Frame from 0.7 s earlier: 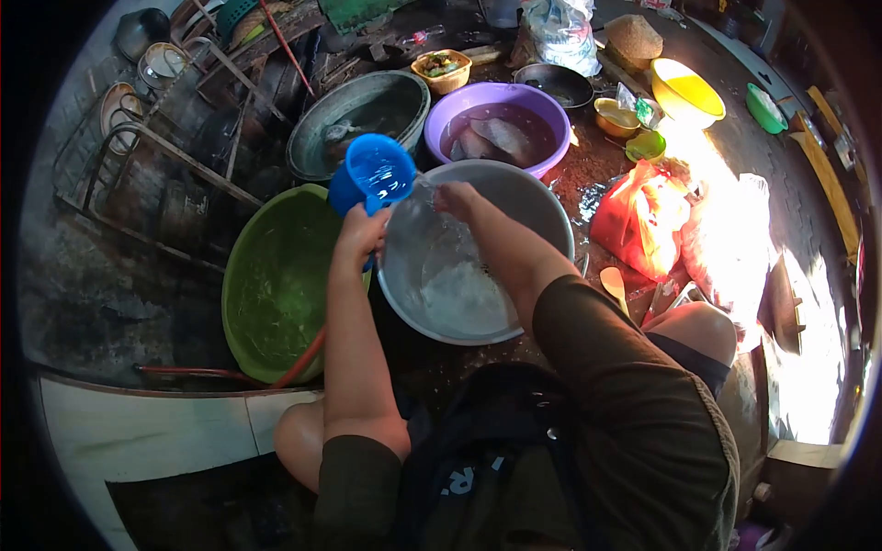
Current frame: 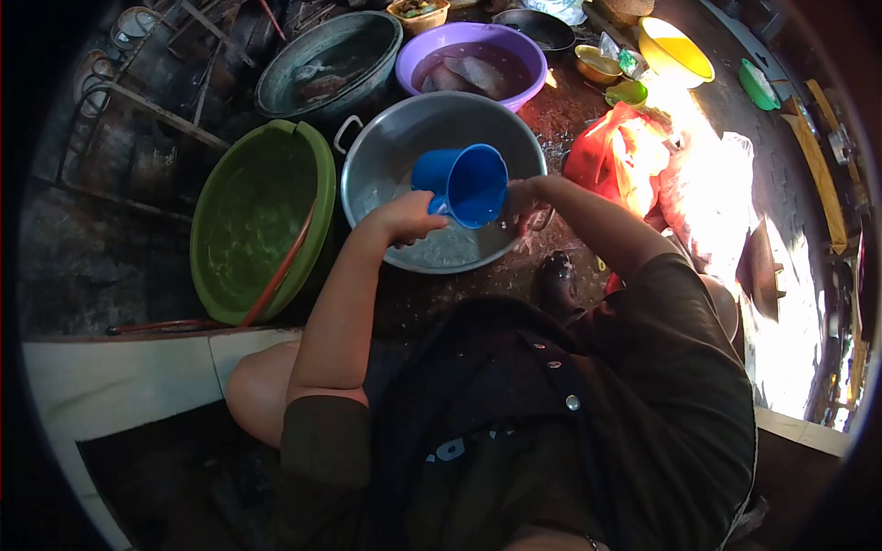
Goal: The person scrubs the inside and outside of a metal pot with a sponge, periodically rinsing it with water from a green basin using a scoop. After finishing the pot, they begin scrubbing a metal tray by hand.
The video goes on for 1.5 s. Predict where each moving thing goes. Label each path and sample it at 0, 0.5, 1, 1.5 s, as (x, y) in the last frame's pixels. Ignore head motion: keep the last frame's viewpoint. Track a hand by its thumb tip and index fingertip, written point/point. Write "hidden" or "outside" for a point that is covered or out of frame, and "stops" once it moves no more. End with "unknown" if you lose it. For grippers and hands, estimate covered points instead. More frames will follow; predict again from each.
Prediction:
blue plastic water scoop: (460, 186) (353, 210) (233, 223) (263, 224)
large metal pot: (444, 182) (445, 181) (434, 188) (434, 211)
left hand: (447, 224)/(434, 220) (343, 263)/(333, 250) (257, 250)/(253, 242) (287, 243)/(286, 247)
right hand: (510, 228)/(495, 222) (417, 280)/(414, 270) (418, 230)/(413, 218) (469, 157)/(464, 143)

